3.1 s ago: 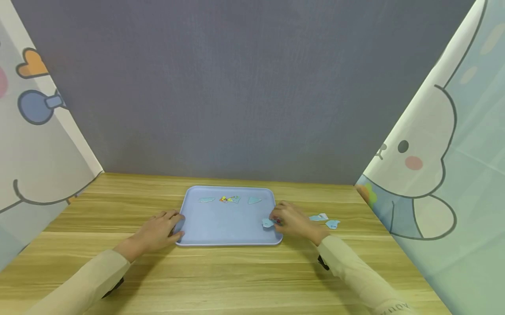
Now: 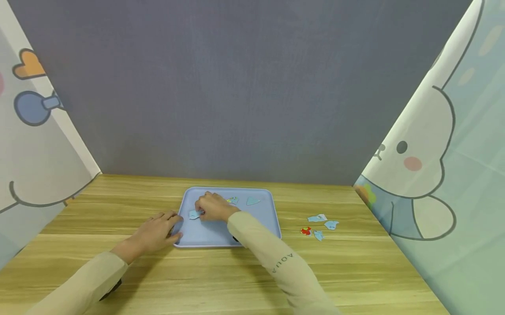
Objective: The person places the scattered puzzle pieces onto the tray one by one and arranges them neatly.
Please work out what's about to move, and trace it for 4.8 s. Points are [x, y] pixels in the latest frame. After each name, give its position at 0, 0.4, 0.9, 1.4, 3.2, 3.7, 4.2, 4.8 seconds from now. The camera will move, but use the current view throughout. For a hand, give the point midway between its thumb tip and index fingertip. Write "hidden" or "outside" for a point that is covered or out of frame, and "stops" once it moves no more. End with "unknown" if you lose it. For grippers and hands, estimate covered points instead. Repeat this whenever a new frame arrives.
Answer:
right hand: [196, 219] [195, 219] [195, 219] [196, 218] [256, 227] [275, 231] [294, 235] [309, 238]

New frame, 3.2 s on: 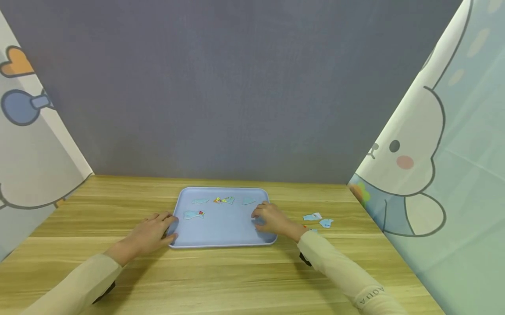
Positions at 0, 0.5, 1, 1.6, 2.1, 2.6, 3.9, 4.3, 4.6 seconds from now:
red and yellow puzzle piece: [302, 230] [302, 230] [302, 230] [302, 230] [302, 230] [301, 229] [284, 219] [271, 216] [259, 217]
right hand: [252, 226] [271, 230] [290, 234] [305, 237] [305, 236] [304, 236] [286, 225] [271, 222] [259, 223]

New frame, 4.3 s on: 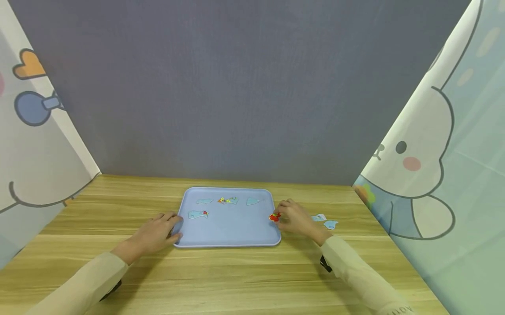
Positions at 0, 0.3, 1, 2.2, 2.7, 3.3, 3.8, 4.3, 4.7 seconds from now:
red and yellow puzzle piece: [275, 217] [262, 217] [244, 214] [227, 212] stops
right hand: [275, 223] [262, 224] [243, 219] [225, 217] [223, 218] [225, 218] [234, 217] [251, 219] [268, 221]

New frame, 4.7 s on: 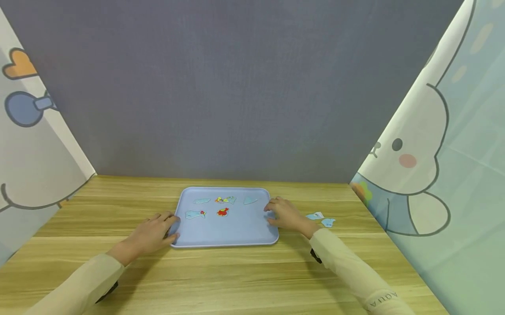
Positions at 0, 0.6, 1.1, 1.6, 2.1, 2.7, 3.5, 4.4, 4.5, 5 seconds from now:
right hand: [265, 220] [285, 225] [300, 232] [311, 237] stops

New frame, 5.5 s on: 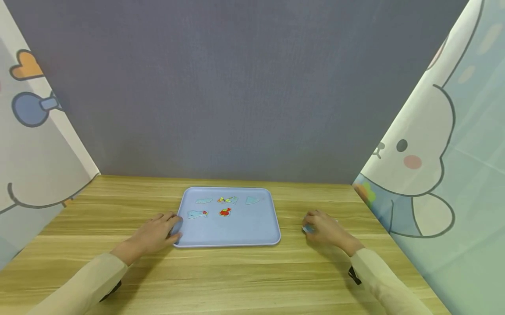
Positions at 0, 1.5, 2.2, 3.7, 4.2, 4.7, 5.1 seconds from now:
small light blue puzzle piece: [309, 229] [264, 213] [253, 211] stops
right hand: [306, 236] [261, 220] [249, 218] [258, 215] [275, 216] [295, 219] [305, 221]

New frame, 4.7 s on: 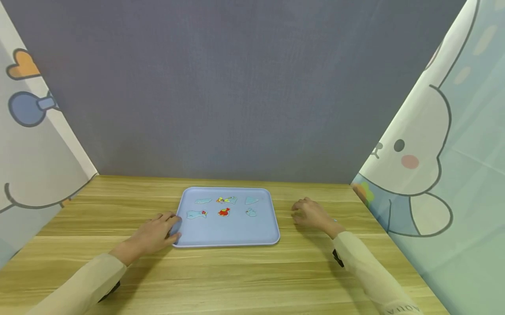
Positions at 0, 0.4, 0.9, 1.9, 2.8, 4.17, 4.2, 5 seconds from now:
long blue and white puzzle piece: [315, 217] [315, 217] [314, 218] [313, 217] [313, 217] [303, 213] [302, 213] [279, 213]
right hand: [294, 218] [304, 221] [312, 222] [319, 222] [318, 223] [308, 218] [307, 218] [285, 219]

